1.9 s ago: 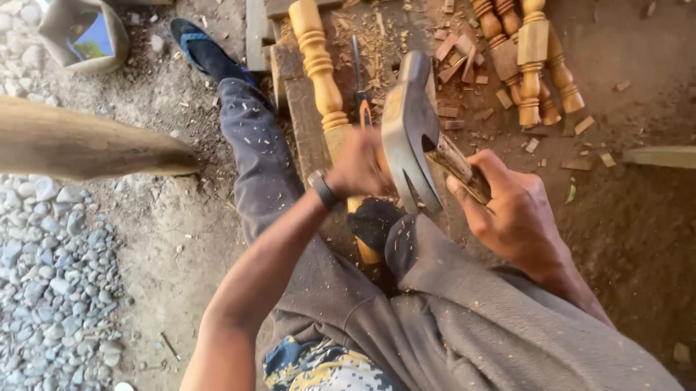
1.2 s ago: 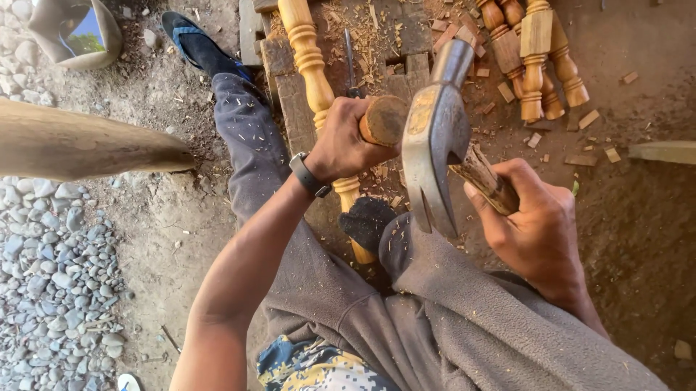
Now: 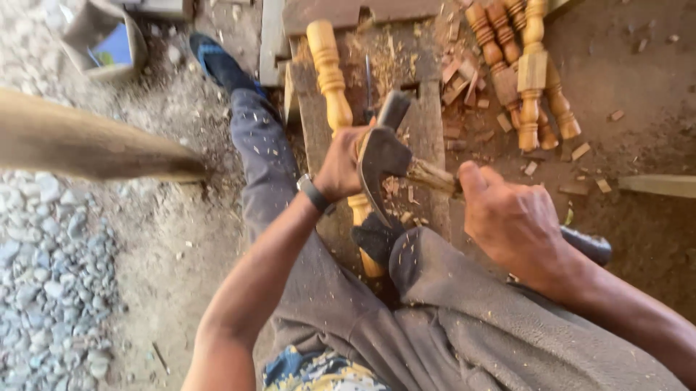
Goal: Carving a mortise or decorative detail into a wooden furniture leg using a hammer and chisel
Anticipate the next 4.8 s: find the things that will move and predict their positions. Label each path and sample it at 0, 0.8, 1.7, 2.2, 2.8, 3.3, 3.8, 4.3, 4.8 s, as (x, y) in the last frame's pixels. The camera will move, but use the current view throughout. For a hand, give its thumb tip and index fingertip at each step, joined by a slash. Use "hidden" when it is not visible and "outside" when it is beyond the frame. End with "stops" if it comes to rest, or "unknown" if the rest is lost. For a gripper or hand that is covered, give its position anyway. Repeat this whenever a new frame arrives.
claw hammer: (433, 177) (480, 157) outside outside outside (533, 160) (528, 162) (519, 157) (518, 155)
wooden-handled chisel: (359, 147) (369, 164) (353, 106) (353, 106) (356, 102) (372, 158) (260, 162) (268, 165) (308, 115)
left hand: (393, 163)/(378, 156) (387, 176)/(376, 173) (383, 163)/(334, 128) (357, 170)/(331, 130) (379, 118)/(371, 107) (399, 181)/(393, 150) (323, 177)/(344, 161) (352, 160)/(331, 165) (342, 112)/(303, 74)
right hand: (472, 181)/(476, 178) (468, 193)/(477, 201) outside outside (689, 213)/outside (499, 196)/(513, 194) (491, 194)/(503, 193) (486, 194)/(497, 189) (486, 195)/(497, 188)

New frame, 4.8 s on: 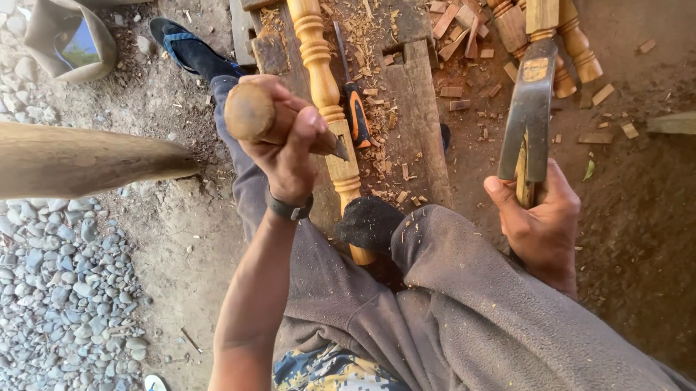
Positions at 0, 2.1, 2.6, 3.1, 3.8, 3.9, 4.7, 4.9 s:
claw hammer: (527, 136) (388, 180) (398, 185) (396, 188) (456, 154) (455, 154) (450, 165) (443, 165)
wooden-handled chisel: (277, 122) hidden hidden hidden (287, 166) (288, 169) (294, 179) (293, 190)
left hand: (311, 115)/(257, 81) (340, 145)/(329, 140) (347, 148)/(338, 142) (354, 152)/(345, 144) (325, 150)/(311, 150) (326, 154)/(311, 154) (329, 166)/(317, 168) (329, 172)/(318, 175)
right hand: (492, 185)/(505, 177) (442, 164)/(446, 167) (461, 164)/(469, 168) (456, 180)/(461, 172) (471, 199)/(480, 201) (472, 199)/(480, 201) (466, 202)/(479, 208) (466, 205)/(474, 204)

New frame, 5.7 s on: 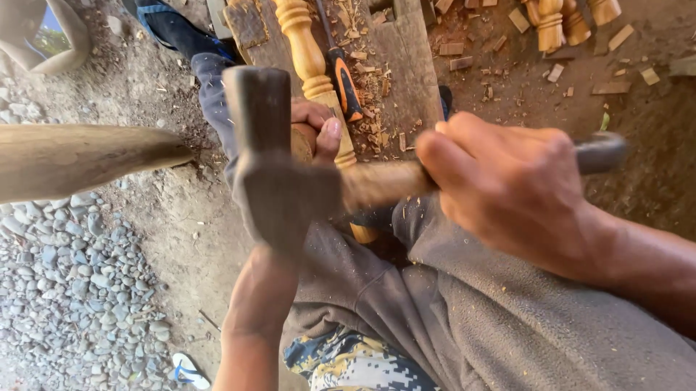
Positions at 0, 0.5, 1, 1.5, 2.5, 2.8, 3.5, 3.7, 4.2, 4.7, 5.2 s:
claw hammer: (370, 185) (372, 147) (376, 158) (411, 115) (405, 130) (405, 129) (384, 180) (374, 144) (375, 168) (394, 141) (418, 110)
wooden-handled chisel: (302, 141) (285, 130) (263, 116) (236, 98) (257, 105) (271, 122) hidden hidden hidden hidden (194, 80)
left hand: (334, 125)/(324, 131) (334, 149)/(317, 119) (345, 137)/(335, 126) (309, 77)/(291, 76) (306, 102)/(289, 90) (322, 114)/(304, 105) (327, 111)/(323, 113) (333, 142)/(319, 122) (322, 120)/(313, 99) (324, 101)/(322, 83) (331, 42)/(326, 42)
right hand: (424, 146)/(443, 150) (439, 126)/(438, 133) (438, 146)/(438, 153) (459, 140)/(461, 133) (462, 153)/(453, 136) (459, 153)/(453, 135) (433, 123)/(459, 137) (452, 110)/(449, 120) (447, 128)/(463, 139) (451, 124)/(467, 129) (451, 129)/(456, 128)

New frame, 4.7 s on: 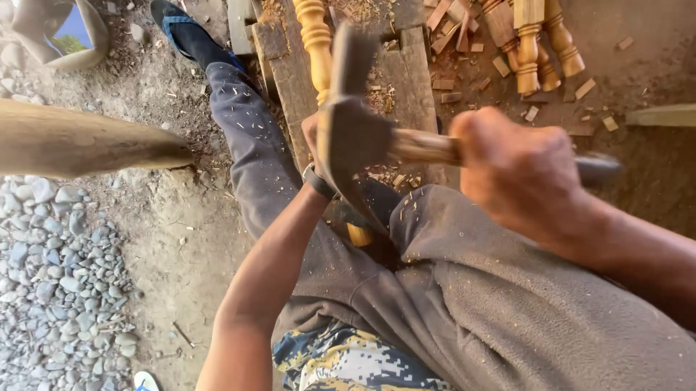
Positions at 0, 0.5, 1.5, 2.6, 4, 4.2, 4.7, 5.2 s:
claw hammer: (408, 144) (429, 123) (522, 123) (549, 121) (532, 136) (534, 132) (481, 127) (540, 49)
wooden-handled chisel: hidden (323, 47) (399, 119) (398, 152) stops
narrow chisel with orange and black handle: (351, 85) (351, 85) (351, 85) (393, 114) (306, 111) (358, 100) (329, 134) (353, 149)
left hand: (346, 110)/(346, 95) (358, 62)/(353, 63) (403, 175)/(422, 162) (376, 99)/(388, 93) (337, 104)/(330, 110) (393, 100)/(383, 107) (364, 137)/(359, 139) (386, 150)/(379, 155)
right hand: (458, 133)/(471, 138) (455, 142)/(460, 141) (500, 149)/(527, 157) (508, 139)/(540, 150) (504, 152)/(536, 159) (506, 152)/(538, 158) (477, 161)/(501, 155) (494, 154)/(518, 144)

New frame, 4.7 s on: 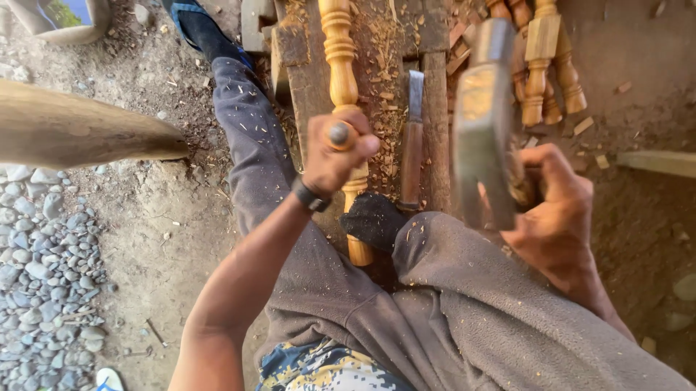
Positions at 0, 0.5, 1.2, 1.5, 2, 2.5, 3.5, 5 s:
claw hammer: (495, 147) (578, 80) (436, 162) (446, 159) (456, 173) (460, 170) (473, 178) (462, 170)
narrow chisel with orange and black handle: (340, 137) (368, 150) (367, 142) (374, 140) (373, 146) (370, 211) (380, 140) (387, 159)
left hand: (375, 143)/(367, 144) (395, 159)/(385, 162) (400, 158)/(385, 154) (400, 161)/(385, 161) (397, 148)/(390, 157) (405, 248)/(386, 248) (410, 159)/(395, 161) (406, 168)/(397, 170)
right hand: (487, 181)/(512, 177) (512, 179)/(540, 172) (486, 167)/(490, 173) (498, 175)/(484, 161) (485, 203)/(491, 197) (487, 205)/(493, 193) (495, 216)/(501, 201) (505, 189)/(511, 184)

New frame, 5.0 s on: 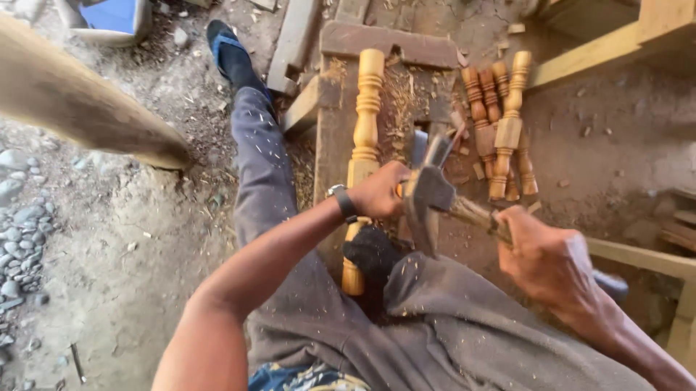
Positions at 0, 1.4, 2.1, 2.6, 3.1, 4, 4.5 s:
claw hammer: (462, 209) (474, 211) (478, 215) (485, 204) (466, 185) (485, 182) (483, 171)
narrow chisel with orange and black handle: (402, 188) (349, 200) (381, 141) (421, 168) (417, 158) (392, 133) (409, 121)
left hand: (419, 197)/(408, 199) (375, 200)/(372, 194) (410, 149)/(401, 150) (442, 183)/(441, 174) (437, 172)/(423, 171) (421, 133)/(409, 140) (436, 115)/(419, 128)
right hand: (496, 229)/(502, 225) (487, 243)/(498, 236) (490, 244)/(502, 238) (500, 223)/(512, 229) (508, 204)/(509, 206) (489, 218)/(496, 217) (492, 207)/(502, 206)

